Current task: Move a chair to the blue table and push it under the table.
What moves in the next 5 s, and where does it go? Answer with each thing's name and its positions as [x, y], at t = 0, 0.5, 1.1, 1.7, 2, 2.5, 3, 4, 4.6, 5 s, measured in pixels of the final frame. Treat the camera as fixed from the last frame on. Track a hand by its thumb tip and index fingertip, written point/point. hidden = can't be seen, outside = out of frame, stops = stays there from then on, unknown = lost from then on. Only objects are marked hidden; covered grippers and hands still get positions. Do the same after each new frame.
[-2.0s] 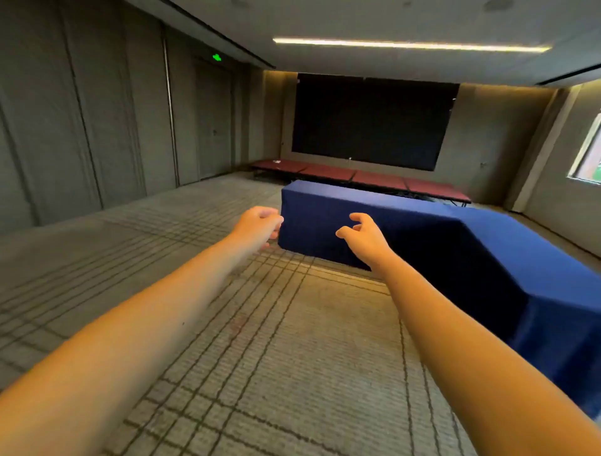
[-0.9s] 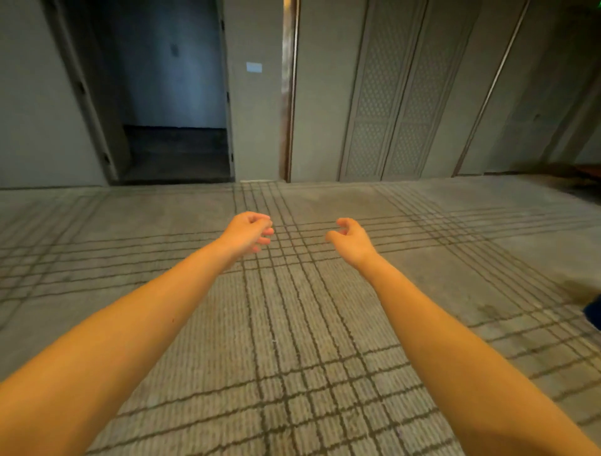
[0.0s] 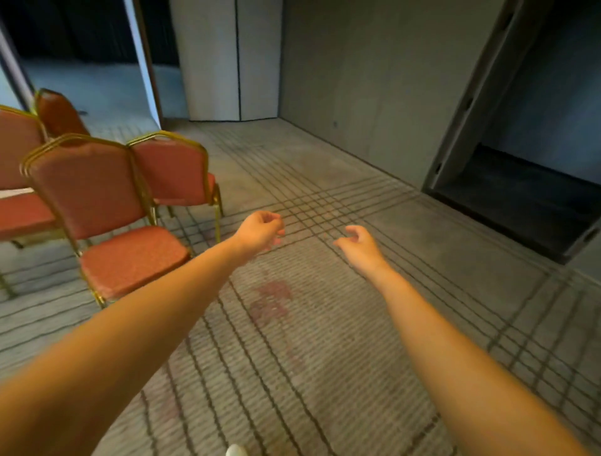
left hand: [280, 221]/[282, 222] [228, 169]/[228, 172] [200, 144]/[203, 144] [129, 152]/[127, 155] [104, 170]/[105, 170] [104, 219]/[102, 225] [132, 249]/[134, 257] [134, 276]/[147, 285] [130, 270]/[149, 279] [133, 274]/[149, 278]
right hand: [332, 241]/[342, 230] [268, 172]/[274, 168] [223, 143]/[221, 140] [149, 143]/[144, 143] [118, 160]/[111, 161] [98, 194]/[90, 201] [115, 219]/[108, 224] [112, 239]/[107, 238] [113, 242]/[118, 241] [112, 241]/[117, 241]

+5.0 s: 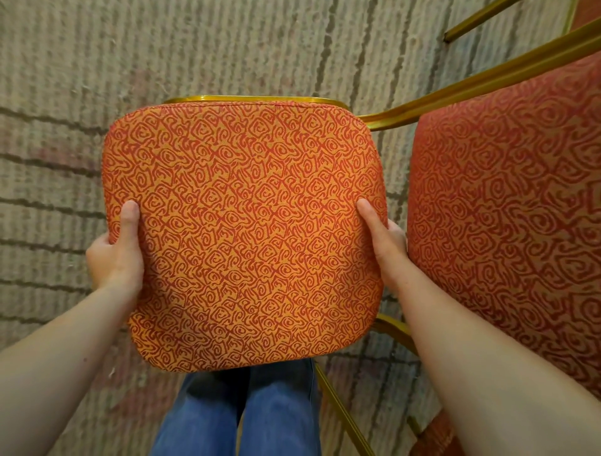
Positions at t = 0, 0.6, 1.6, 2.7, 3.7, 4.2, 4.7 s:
left hand: [126, 201]/[142, 231] [123, 200]/[135, 223] outside unknown
right hand: [358, 204]/[358, 217] [361, 201]/[361, 211] [391, 210]/[361, 224] unknown

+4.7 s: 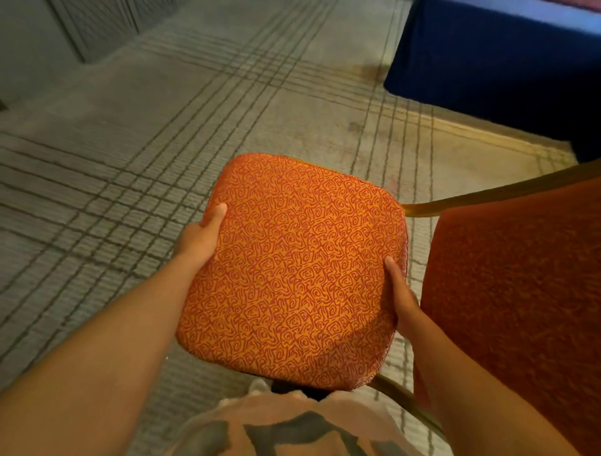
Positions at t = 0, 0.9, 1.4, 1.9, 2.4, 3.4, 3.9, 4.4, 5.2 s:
left hand: [221, 205]/[215, 232] [223, 67]/[221, 94] outside/[206, 25] outside/[231, 5] outside outside outside outside outside
right hand: [385, 257]/[373, 267] [319, 90]/[319, 117] [291, 30]/[293, 56] [298, 6]/[300, 31] outside/[304, 20] outside outside outside outside

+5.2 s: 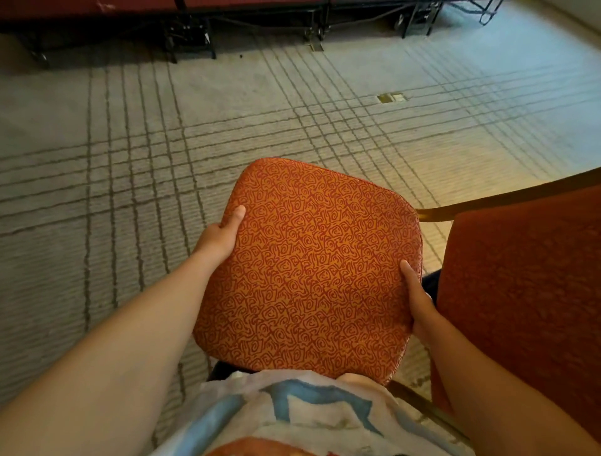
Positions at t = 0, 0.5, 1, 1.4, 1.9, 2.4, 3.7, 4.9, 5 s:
left hand: [242, 205]/[232, 230] [285, 87]/[275, 112] [349, 46]/[337, 69] [393, 18]/[379, 40] outside/[417, 19] [491, 10]/[473, 33] outside [566, 139]/[556, 150] [553, 149]/[546, 158]
right hand: [402, 263]/[392, 275] [389, 142]/[383, 167] [424, 90]/[415, 125] [453, 71]/[438, 103] [461, 47]/[453, 77] [497, 58]/[481, 91] [552, 64]/[522, 95] [507, 90]/[488, 107] [502, 96]/[485, 112]

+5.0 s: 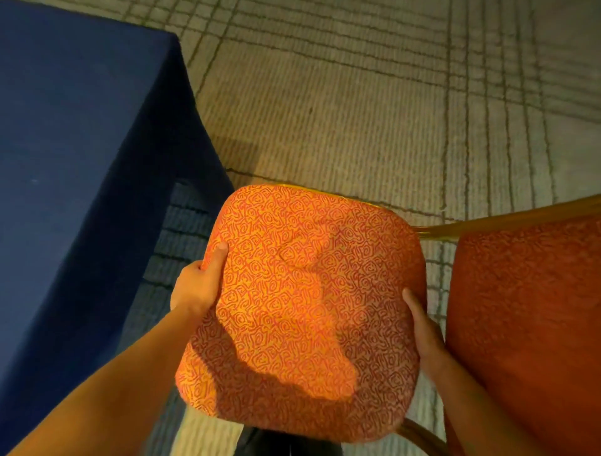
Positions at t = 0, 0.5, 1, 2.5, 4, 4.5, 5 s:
left hand: [223, 242]/[223, 275] [245, 255]/[242, 280] [250, 263]/[246, 281] [338, 365]/[337, 364] [470, 435]/[486, 452] [456, 417]/[465, 422] [465, 423]/[452, 450]
right hand: [402, 291]/[389, 301] [371, 296]/[365, 305] [367, 302]/[362, 310] [423, 367]/[412, 367] [509, 363]/[495, 341] [485, 299]/[484, 287] [463, 281]/[451, 260]

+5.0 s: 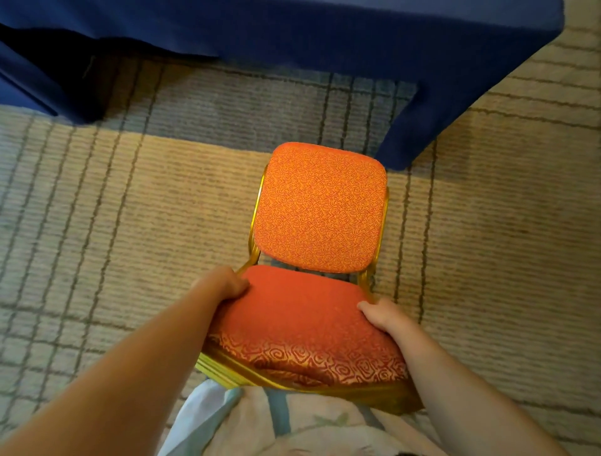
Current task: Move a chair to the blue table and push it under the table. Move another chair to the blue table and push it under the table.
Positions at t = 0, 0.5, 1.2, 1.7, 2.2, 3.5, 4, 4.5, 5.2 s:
left hand: [250, 281]/[230, 278] [246, 277]/[225, 284] [245, 201]/[226, 218] [278, 85]/[259, 107] [300, 41]/[276, 62] outside/[313, 15] outside outside outside
right hand: [353, 301]/[370, 307] [359, 300]/[365, 314] [365, 224]/[373, 239] [386, 110]/[391, 131] [397, 72]/[401, 93] [389, 1]/[388, 21] outside outside outside

